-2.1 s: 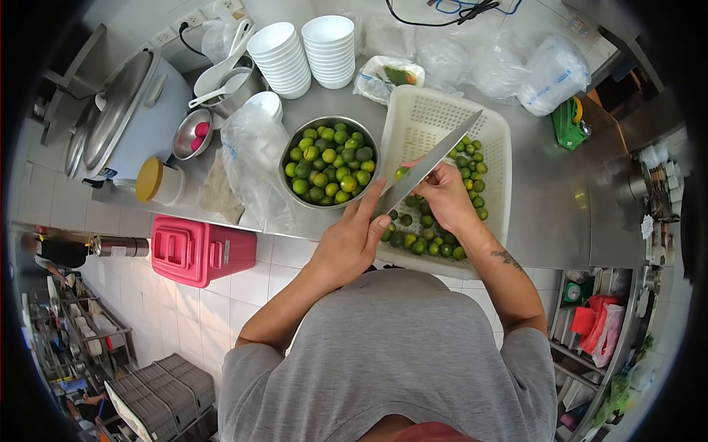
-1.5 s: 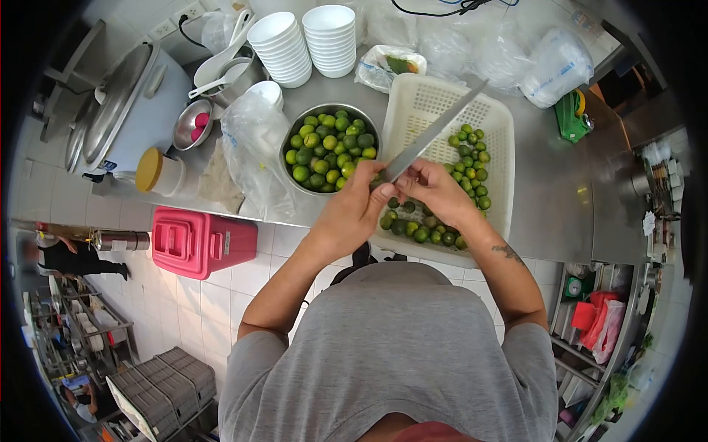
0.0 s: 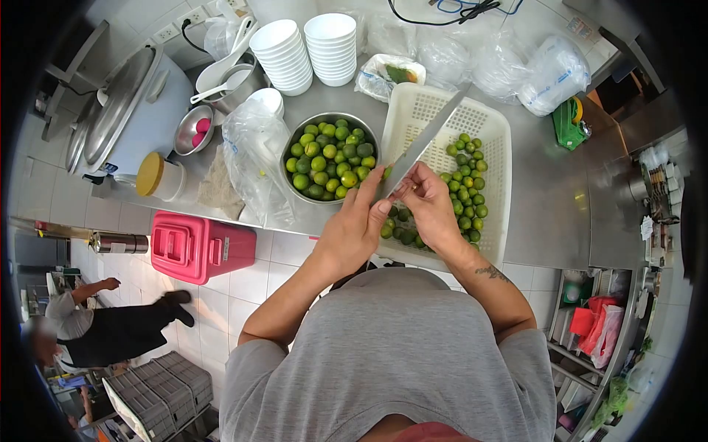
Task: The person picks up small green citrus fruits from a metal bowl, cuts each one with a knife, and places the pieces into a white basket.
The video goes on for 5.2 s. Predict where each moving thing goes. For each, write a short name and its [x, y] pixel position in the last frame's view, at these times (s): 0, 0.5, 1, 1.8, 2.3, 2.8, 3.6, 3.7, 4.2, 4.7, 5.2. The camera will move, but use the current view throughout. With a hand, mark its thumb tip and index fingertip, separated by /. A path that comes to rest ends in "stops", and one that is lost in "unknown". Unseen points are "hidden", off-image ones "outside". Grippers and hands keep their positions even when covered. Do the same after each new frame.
large kitchen knife: [407, 161] [340, 148] [388, 156] [399, 148] [335, 154] [420, 182] [423, 163] [414, 155] [354, 126] [420, 162] [410, 145]
small green lime: hidden hidden [423, 159] [374, 180] hidden hidden hidden hidden hidden hidden hidden
small green lime: hidden hidden hidden hidden [415, 211] [421, 170] hidden hidden hidden hidden hidden
left hand: [385, 201]/[374, 168] [329, 175]/[328, 163] [368, 189]/[360, 160] [382, 184]/[375, 168] [325, 187]/[314, 168] [393, 215]/[384, 182] [397, 197]/[388, 181] [389, 186]/[380, 172] [345, 157]/[334, 140] [396, 196]/[388, 164] [392, 180]/[386, 162]
right hand: [393, 181]/[391, 177] [436, 171]/[428, 163] [424, 166]/[420, 160] [385, 181]/[382, 173] [418, 213]/[412, 201] [426, 174]/[418, 160] [401, 190]/[395, 184] [412, 176]/[404, 166] [438, 150]/[434, 137] [428, 152]/[418, 141] [398, 177]/[392, 170]

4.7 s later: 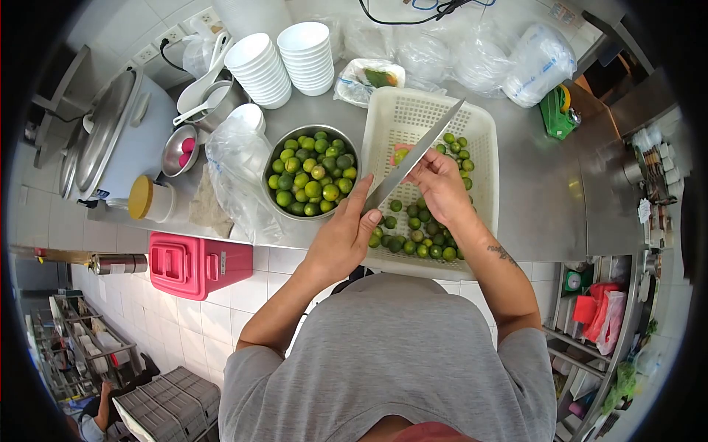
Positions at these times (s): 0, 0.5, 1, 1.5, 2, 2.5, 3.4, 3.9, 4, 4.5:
large kitchen knife: [398, 172] [387, 155] [312, 139] [392, 163] [394, 159] [334, 144] [376, 147] [385, 165] [384, 166] [395, 170]
small green lime: hidden hidden [426, 177] [397, 156] [374, 172] hidden hidden hidden hidden hidden
small green lime: hidden hidden hidden hidden hidden hidden [421, 139] [411, 152] [410, 153] [392, 159]
left hand: [375, 210]/[366, 176] [370, 193]/[365, 174] [305, 168]/[298, 154] [367, 203]/[357, 170] [371, 200]/[361, 169] [325, 175]/[317, 151] [352, 193]/[347, 172] [361, 206]/[356, 185] [360, 207]/[354, 185] [369, 209]/[361, 178]
right hand: [406, 160]/[397, 149] [378, 188]/[371, 181] [428, 179]/[421, 174] [405, 159]/[395, 148] [381, 177]/[377, 171] [337, 159]/[327, 141] [431, 141]/[419, 129] [416, 157]/[405, 138] [413, 157]/[403, 138] [398, 165]/[394, 153]

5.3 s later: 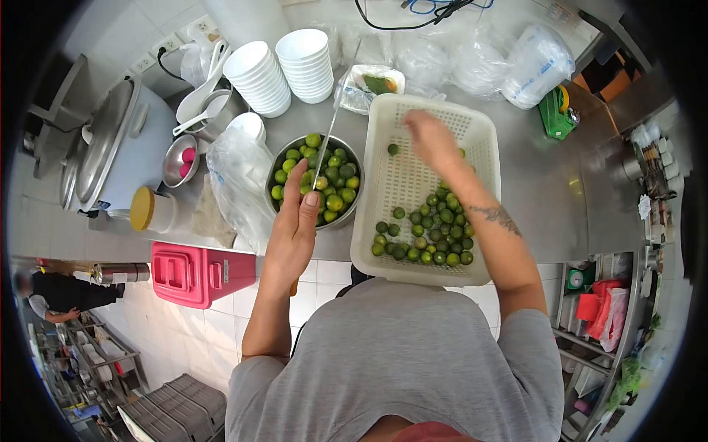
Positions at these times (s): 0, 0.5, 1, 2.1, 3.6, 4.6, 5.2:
large kitchen knife: [324, 149] [378, 154] [394, 179] [305, 177] [390, 183] [332, 161] [390, 185]
small green lime: hidden [415, 138] [405, 154] hidden hidden hidden hidden
left hand: [313, 189]/[305, 162] [355, 199]/[348, 174] [372, 217]/[360, 187] [298, 201]/[296, 187] [367, 229]/[356, 191] [319, 200]/[315, 177] [367, 223]/[364, 198]
right hand: [407, 134]/[405, 125] [424, 134]/[412, 127] [414, 156]/[406, 143] [385, 174]/[371, 162] [401, 165]/[395, 159] [378, 139]/[373, 129] [434, 170]/[417, 157]

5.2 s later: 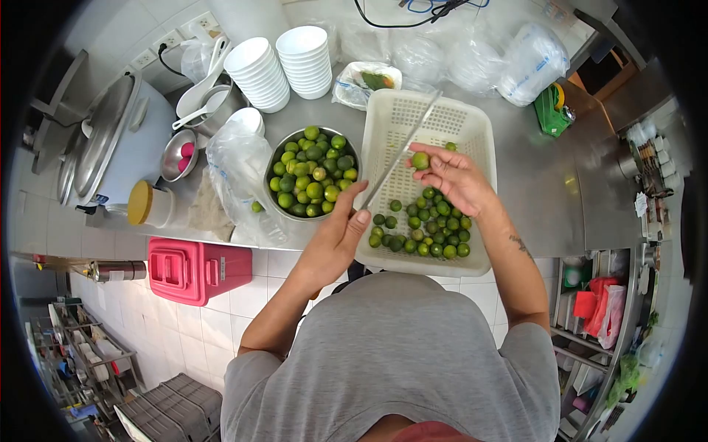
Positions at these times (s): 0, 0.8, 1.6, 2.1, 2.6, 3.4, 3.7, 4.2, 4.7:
large kitchen knife: [387, 173] [386, 174] [380, 170] [324, 155] [330, 159] [400, 188] [401, 175] [364, 156] [339, 153]
small green lime: [420, 160] [409, 169] [367, 178] hidden hidden hidden hidden hidden hidden
small green lime: hidden hidden hidden hidden hidden [408, 168] [387, 176] hidden hidden
left hand: [365, 209]/[362, 187] [364, 218]/[360, 195] [359, 218]/[349, 184] [312, 194]/[307, 169] [315, 202]/[313, 181] [373, 224]/[367, 191] [374, 218]/[366, 183] [347, 191]/[340, 178] [328, 187]/[322, 175]
right hand: [431, 160]/[414, 148] [419, 172]/[406, 154] [375, 181]/[365, 174] [331, 156]/[330, 144] [428, 177]/[418, 172] [412, 176]/[405, 160] [391, 187]/[386, 171] [348, 194]/[348, 182] [425, 232]/[413, 232]

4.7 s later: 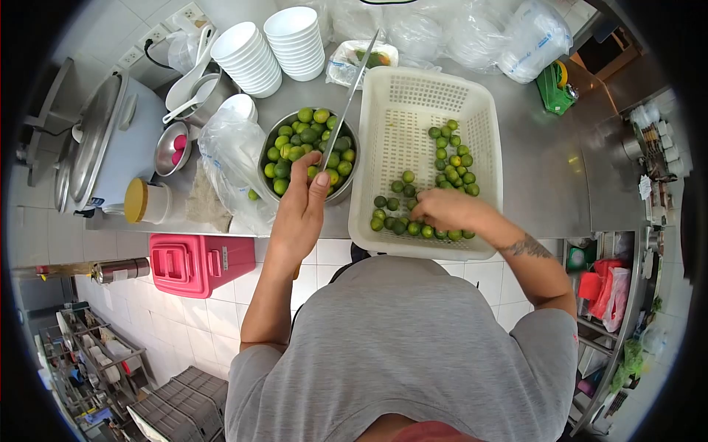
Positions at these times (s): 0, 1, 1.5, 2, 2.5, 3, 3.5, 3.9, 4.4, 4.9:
large kitchen knife: [334, 135] [414, 156] [416, 173] [420, 161] [321, 150] [291, 149] [383, 166] [395, 177] [393, 170] [296, 138]
small green lime: hidden [407, 180] [419, 158] [398, 172] hidden hidden hidden hidden hidden hidden
small green lime: hidden hidden hidden hidden [380, 224] [377, 185] [398, 166] [393, 164] hidden hidden
left hand: [324, 171]/[317, 159] [391, 196]/[389, 172] [384, 214]/[379, 183] [391, 202]/[383, 171] [313, 182]/[313, 167] [287, 192]/[282, 172] [358, 215]/[355, 184] [364, 223]/[356, 187] [366, 215]/[357, 185] [287, 177]/[286, 173]
right hand: [429, 214]/[416, 214] [408, 184]/[399, 164] [419, 165]/[420, 157] [399, 182]/[401, 173] [382, 229]/[375, 216] [387, 181]/[373, 176] [410, 166]/[395, 150] [398, 173]/[391, 157] [374, 203]/[361, 189] [383, 208]/[378, 201]

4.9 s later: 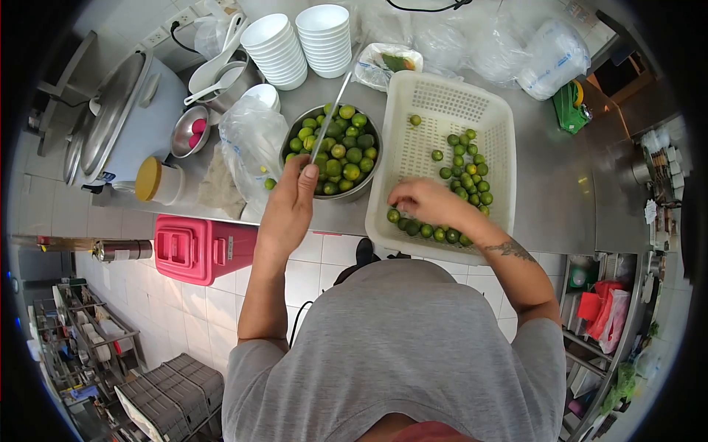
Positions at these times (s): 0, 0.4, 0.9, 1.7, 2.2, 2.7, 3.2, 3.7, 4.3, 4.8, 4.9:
large kitchen knife: [324, 129] [327, 132] [420, 172] [410, 146] [318, 95] [400, 141] [424, 175] [422, 151] [352, 124] [370, 134] [382, 138]
small green lime: [394, 214] [392, 195] [415, 161] hidden hidden hidden hidden hidden hidden hidden hidden
small green lime: hidden hidden hidden hidden hidden [436, 167] [426, 161] [392, 169] hidden hidden hidden
left hand: [313, 166]/[310, 163] [316, 169]/[311, 157] [387, 212]/[380, 176] [381, 172]/[372, 160] [308, 108]/[308, 118] [371, 179]/[367, 157] [389, 214]/[384, 180] [393, 191]/[383, 164] [338, 165]/[328, 144] [353, 176]/[344, 154] [362, 183]/[353, 160]
right hand: [400, 207]/[395, 201] [396, 203]/[395, 194] [420, 167]/[414, 152] [406, 183]/[398, 173] [430, 201]/[421, 187] [441, 168]/[427, 163] [432, 165]/[425, 151] [400, 178]/[396, 173] [378, 122]/[371, 107] [458, 121]/[454, 117] [453, 115]/[443, 109]

